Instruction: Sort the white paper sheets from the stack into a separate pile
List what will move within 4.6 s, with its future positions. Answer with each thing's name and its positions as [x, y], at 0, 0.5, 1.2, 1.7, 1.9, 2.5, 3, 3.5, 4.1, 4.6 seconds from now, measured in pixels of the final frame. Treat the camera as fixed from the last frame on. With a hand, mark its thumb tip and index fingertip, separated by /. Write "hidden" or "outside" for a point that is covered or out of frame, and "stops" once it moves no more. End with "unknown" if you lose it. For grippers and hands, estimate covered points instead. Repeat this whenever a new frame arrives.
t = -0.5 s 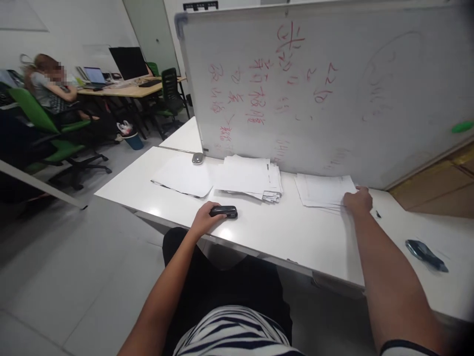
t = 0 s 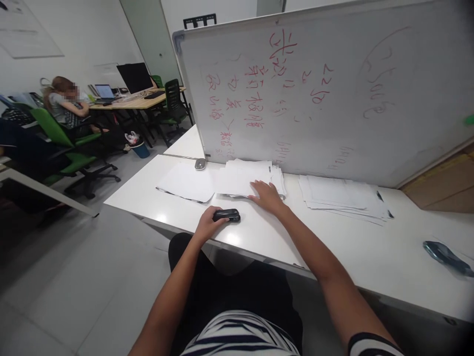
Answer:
black stapler: [227, 215] [227, 214] [227, 215] [227, 215] [227, 216] [218, 210] stops
blank white sheets: [243, 179] [242, 178] [243, 178] [243, 174] [243, 175] [243, 161] [239, 256] [242, 254] [242, 255] [264, 248]
left hand: [227, 218]/[223, 212] [226, 217]/[223, 212] [228, 218]/[224, 212] [227, 219]/[223, 212] [228, 218]/[224, 212] [223, 215]/[215, 204] [221, 233]/[231, 234] [216, 241]/[227, 243] [226, 247]/[227, 246] [239, 243]/[246, 235]
right hand: [250, 195]/[251, 184] [258, 186]/[255, 178] [248, 196]/[247, 193] [255, 186]/[255, 186] [255, 187]/[256, 187] [265, 196]/[261, 188] [266, 279]/[257, 272] [271, 282]/[263, 272] [266, 289]/[261, 274] [293, 257]/[300, 239]

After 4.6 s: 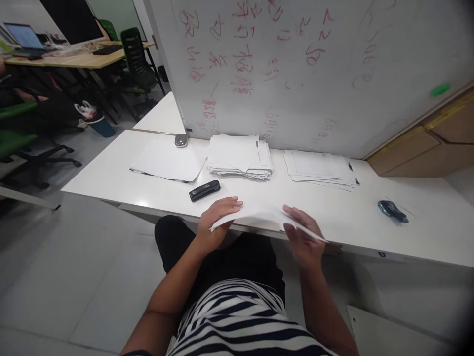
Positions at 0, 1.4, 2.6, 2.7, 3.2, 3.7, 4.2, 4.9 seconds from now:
black stapler: [205, 190] [213, 192] [217, 202] stops
blank white sheets: [263, 218] [259, 217] [242, 220] [243, 221] [241, 223] [247, 222] [271, 214] [267, 216]
left hand: [234, 217]/[239, 209] [214, 195]/[212, 188] [222, 183]/[225, 176] [225, 178]/[226, 180] [225, 182]/[220, 192] [223, 208]/[216, 198] [220, 200]/[212, 194] [221, 202]/[212, 195]
right hand: [284, 224]/[290, 207] [277, 230]/[277, 224] [260, 230]/[258, 224] [261, 230]/[259, 225] [259, 231]/[257, 227] [267, 226]/[265, 222] [295, 224]/[294, 220] [288, 224]/[287, 221]

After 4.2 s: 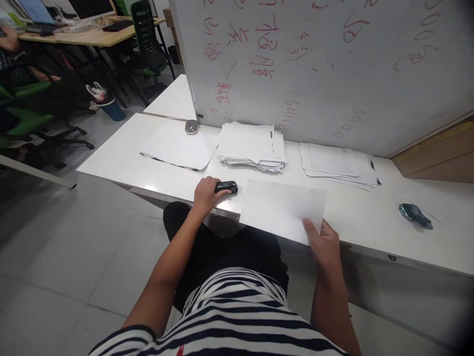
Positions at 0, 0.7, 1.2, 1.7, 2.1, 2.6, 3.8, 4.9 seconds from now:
blank white sheets: [282, 209] [277, 210] [273, 209] [312, 188] [332, 160] [338, 164] stops
right hand: [307, 221]/[306, 216] [300, 220]/[298, 217] [295, 219]/[293, 216] [331, 197]/[333, 201] [327, 162]/[348, 149] [252, 163]/[254, 155] [249, 154]/[248, 146] [247, 155]/[250, 155]

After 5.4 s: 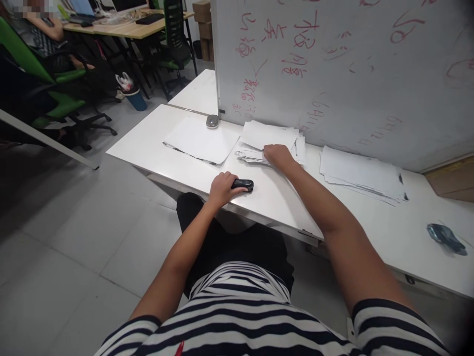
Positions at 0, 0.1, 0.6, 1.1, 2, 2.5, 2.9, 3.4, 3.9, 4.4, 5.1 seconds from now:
black stapler: [241, 185] [240, 183] [231, 179] [231, 179] [231, 179] [237, 176] [242, 188] [246, 190] [244, 191] [244, 190] [244, 187]
blank white sheets: [268, 139] [269, 139] [258, 201] [290, 213] [297, 204] [297, 214] [286, 208] [277, 207] [275, 208] [293, 214] [317, 213]
left hand: [246, 189]/[237, 181] [245, 187]/[236, 180] [245, 187]/[254, 193] [266, 205]/[266, 205] [270, 199]/[268, 196] [239, 181]/[237, 171] [243, 194]/[244, 186] [249, 174]/[250, 174] [262, 178]/[254, 182] [244, 183]/[238, 184] [246, 193]/[238, 181]
right hand: [269, 153]/[268, 153] [270, 151]/[269, 151] [270, 229]/[263, 221] [309, 219]/[320, 203] [307, 214]/[310, 209] [315, 228]/[315, 224] [303, 223]/[303, 217] [290, 219]/[290, 211] [286, 221]/[286, 213] [313, 226]/[312, 225] [340, 220]/[341, 217]

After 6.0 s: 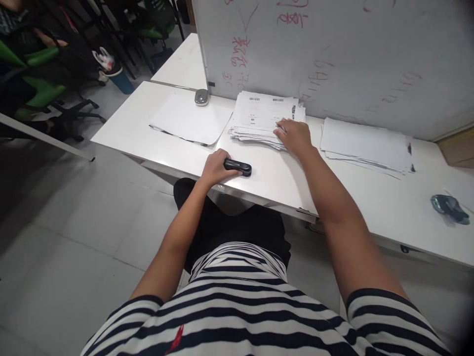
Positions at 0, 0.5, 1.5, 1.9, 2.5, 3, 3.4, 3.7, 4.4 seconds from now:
black stapler: [237, 167] [237, 166] [228, 156] stops
white sheets with barcodes: [265, 114] [265, 112] [265, 126] [286, 131] [302, 146] [310, 144] [330, 138] [350, 131] [418, 154]
white sheets with dark print: hidden hidden [289, 138] [263, 131] [273, 147] [287, 138] [296, 137] [310, 132] [267, 115]
left hand: [240, 172]/[230, 162] [239, 172]/[229, 163] [269, 151]/[269, 152] [278, 155]/[270, 160] [279, 157]/[281, 153] [295, 164]/[285, 149] [309, 168]/[299, 158] [331, 168]/[317, 160] [274, 122]/[272, 123]
right hand: [276, 130]/[276, 125] [282, 131]/[278, 130] [271, 172]/[271, 165] [271, 169]/[280, 155] [286, 163]/[284, 165] [297, 164]/[290, 167] [310, 169]/[303, 169] [325, 177]/[319, 177] [355, 188]/[356, 184]

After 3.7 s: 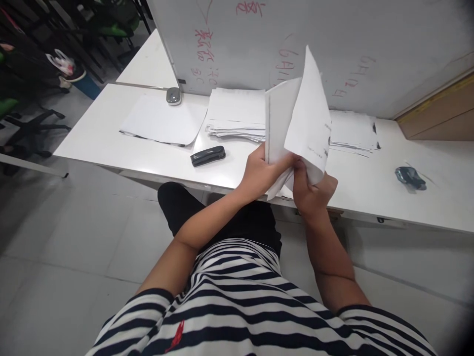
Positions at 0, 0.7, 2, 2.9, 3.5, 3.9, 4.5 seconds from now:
black stapler: [208, 155] [208, 155] [208, 155] [208, 155] [208, 155] [212, 154] [220, 166]
white sheets with barcodes: [310, 119] [368, 135] [274, 180] [274, 192] [267, 166] [271, 176] [264, 180]
white sheets with dark print: [279, 124] [241, 110] stops
left hand: [299, 156]/[287, 150] [246, 117]/[245, 118] [252, 180]/[244, 163] [250, 219]/[249, 185] [234, 174]/[235, 168] [218, 158]/[212, 148] [222, 170]/[220, 162]
right hand: [298, 165]/[294, 166] [327, 172]/[328, 168] [298, 202]/[309, 186] [288, 201]/[287, 197] [280, 179]/[281, 176] [287, 187]/[288, 183] [280, 192]/[280, 188]

